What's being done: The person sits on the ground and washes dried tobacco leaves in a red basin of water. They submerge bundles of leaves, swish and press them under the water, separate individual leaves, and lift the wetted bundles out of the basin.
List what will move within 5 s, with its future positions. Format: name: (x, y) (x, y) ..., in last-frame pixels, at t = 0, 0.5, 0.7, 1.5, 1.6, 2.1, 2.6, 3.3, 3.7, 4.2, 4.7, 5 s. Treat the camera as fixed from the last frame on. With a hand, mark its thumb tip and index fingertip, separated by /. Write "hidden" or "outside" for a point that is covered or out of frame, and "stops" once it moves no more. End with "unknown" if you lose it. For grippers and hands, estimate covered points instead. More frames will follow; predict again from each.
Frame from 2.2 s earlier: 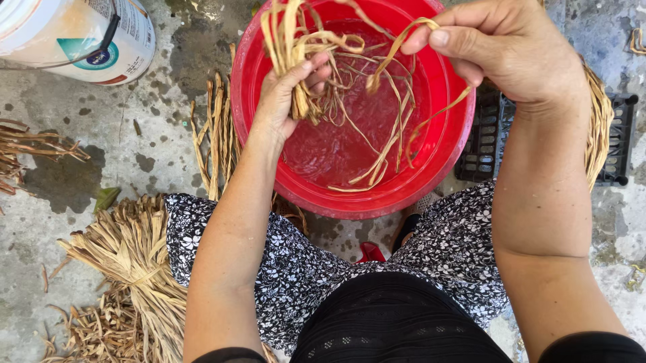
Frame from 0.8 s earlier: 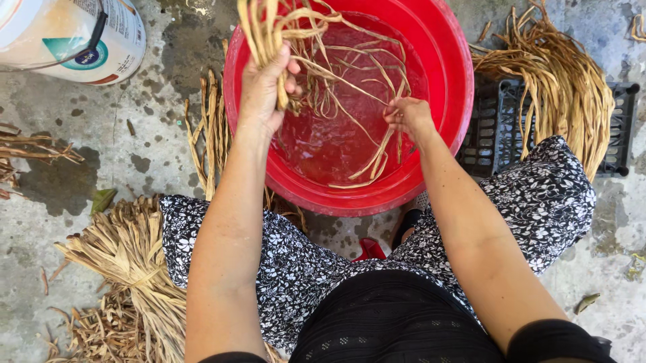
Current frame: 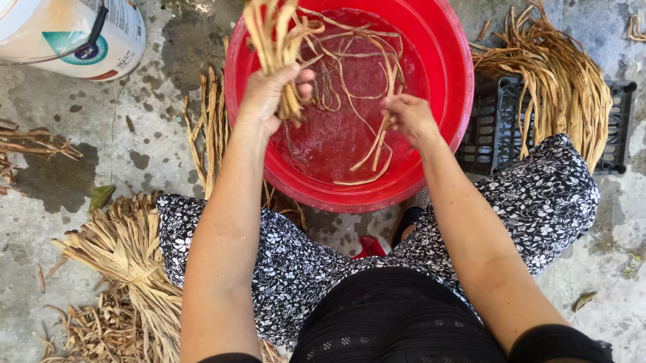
bundle of long tan dried leaves: (278, 48) (315, 62) (284, 44) (328, 64) (336, 72) (329, 74) (282, 40) (326, 60) (343, 71) (326, 60) (341, 81) (361, 74)
left hand: (298, 66)/(301, 68) (328, 96)/(326, 92) (302, 61)/(299, 57) (350, 99)/(344, 90) (355, 108)/(353, 97) (337, 101)/(334, 97) (301, 60)/(299, 49) (341, 90)/(341, 83) (347, 105)/(355, 95) (334, 90)/(335, 86) (356, 151)/(349, 120) (307, 86)/(297, 72)
right hand: (385, 100)/(383, 104) (362, 126)/(364, 127) (364, 141)/(396, 133) (361, 106)/(358, 103) (354, 106)/(350, 109) (344, 118)/(342, 119) (385, 111)/(396, 97) (392, 46)/(389, 51) outside/(417, 7) (361, 87)/(345, 85) (351, 125)/(349, 116) (385, 123)/(396, 121)

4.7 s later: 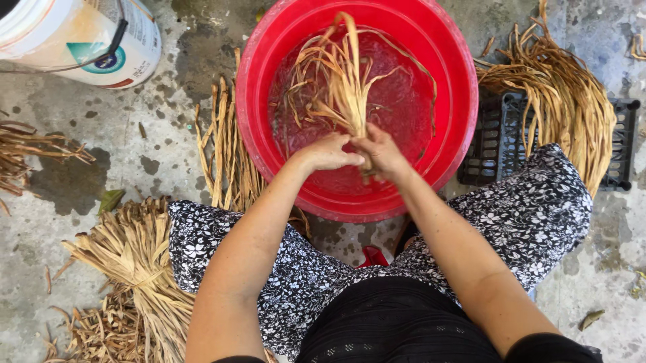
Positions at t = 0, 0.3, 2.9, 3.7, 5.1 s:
bundle of long tan dried leaves: (348, 93) (368, 87) (433, 8) (358, 110) hidden
left hand: (362, 161)/(355, 131) (315, 98)/(305, 84) (290, 83)/(260, 42) (348, 129)/(342, 71) (312, 97)/(307, 85)
right hand: (356, 136)/(355, 127) (390, 135)/(401, 133) outside (410, 162)/(413, 156) unknown

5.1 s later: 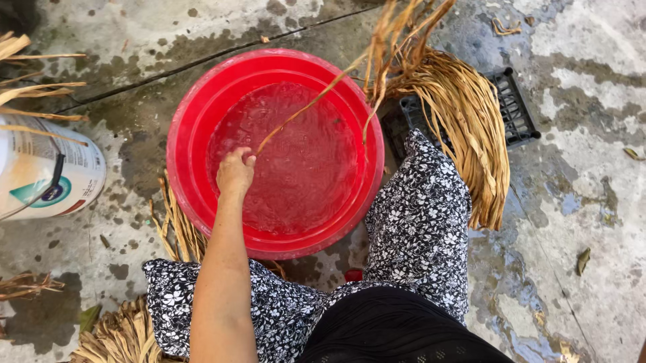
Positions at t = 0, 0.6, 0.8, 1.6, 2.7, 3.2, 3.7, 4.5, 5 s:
bundle of long tan dried leaves: hidden hidden hidden hidden (205, 228) (205, 228) (202, 221) (108, 277) (117, 240)
left hand: (253, 157)/(246, 149) (256, 167)/(250, 155) (257, 178)/(252, 164) (254, 195)/(250, 180) (211, 259)/(192, 262) (254, 240)/(214, 249) (232, 246)/(221, 251) (136, 275)/(126, 267) (149, 240)/(138, 225)

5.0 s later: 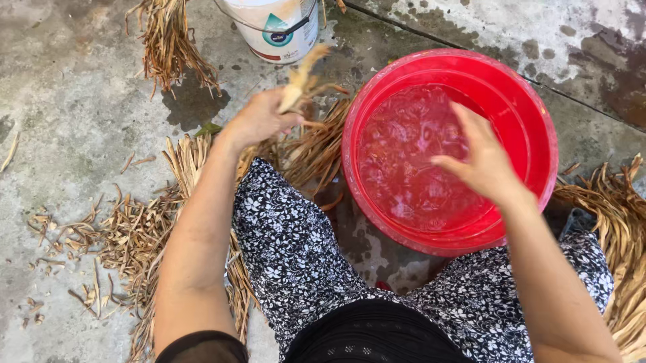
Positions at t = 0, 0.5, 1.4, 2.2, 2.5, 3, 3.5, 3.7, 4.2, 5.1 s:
bundle of long tan dried leaves: (293, 101) (334, 125) (586, 85) (453, 159) (453, 159) (436, 163) (423, 150) (429, 159) (430, 162) (414, 154)
left hand: (301, 121)/(304, 105) (329, 157)/(332, 131) (253, 181)/(248, 168) (282, 139)/(265, 127) (361, 159)/(357, 147) (404, 200)/(396, 186) (407, 169)/(418, 175) (419, 177)/(424, 188) (412, 171)/(423, 184) (401, 162)/(405, 173)
right hand: (432, 164)/(453, 107) (353, 128)/(358, 112) outside/(645, 21) (478, 165)/(500, 166) (460, 181)/(466, 188) (425, 190)/(421, 196) (411, 166)/(413, 167) (427, 167)/(423, 171) (427, 170)/(415, 170) (407, 169)/(414, 164)

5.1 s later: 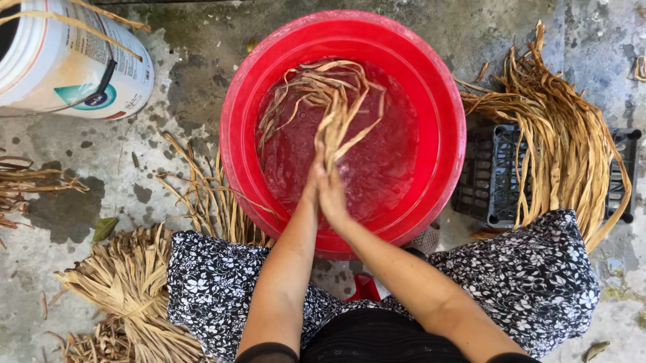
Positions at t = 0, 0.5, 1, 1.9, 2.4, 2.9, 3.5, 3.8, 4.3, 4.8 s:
bundle of long tan dried leaves: (333, 126) (327, 127) (326, 127) (320, 131) (313, 135) (321, 133) (367, 163) (333, 165) (321, 171) (318, 182)
left hand: (323, 146)/(335, 145) (328, 141)/(338, 136) (328, 141)/(345, 142) (314, 133)/(327, 128) (307, 126)/(322, 118) (319, 123)/(340, 121) (381, 199)/(376, 186) (319, 123)/(344, 132) (316, 119)/(335, 123) (318, 120)/(336, 123)
right hand: (328, 156)/(336, 141) (330, 155)/(333, 147) (334, 153)/(334, 143) (321, 147)/(325, 134) (323, 143)/(329, 125) (329, 147)/(331, 141) (369, 132)/(362, 141) (332, 145)/(334, 146) (334, 136)/(334, 123) (334, 133)/(332, 121)

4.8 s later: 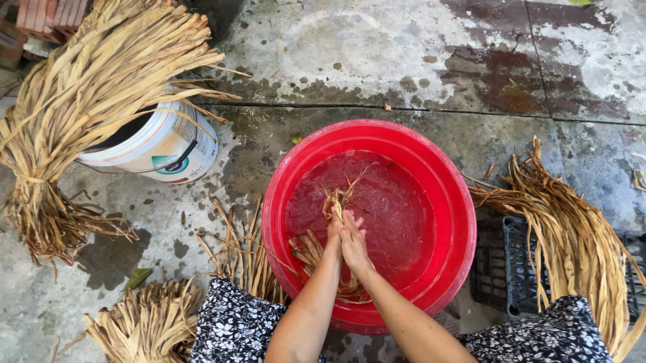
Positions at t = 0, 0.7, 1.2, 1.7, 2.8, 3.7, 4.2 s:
bundle of long tan dried leaves: (338, 257) (356, 281) (361, 278) (360, 286) (356, 275) (376, 235) (378, 249)
left hand: (343, 200)/(359, 205) (387, 237)/(391, 238) (374, 216)/(383, 223) (370, 214)/(384, 220) (369, 210)/(375, 213) (350, 187)/(334, 185) (380, 244)/(379, 255)
right hand: (356, 212)/(356, 202) (386, 235)/(385, 228) (368, 214)/(371, 205) (372, 210)/(378, 196) (369, 209)/(374, 200) (437, 199)/(416, 198) (382, 224)/(379, 229)

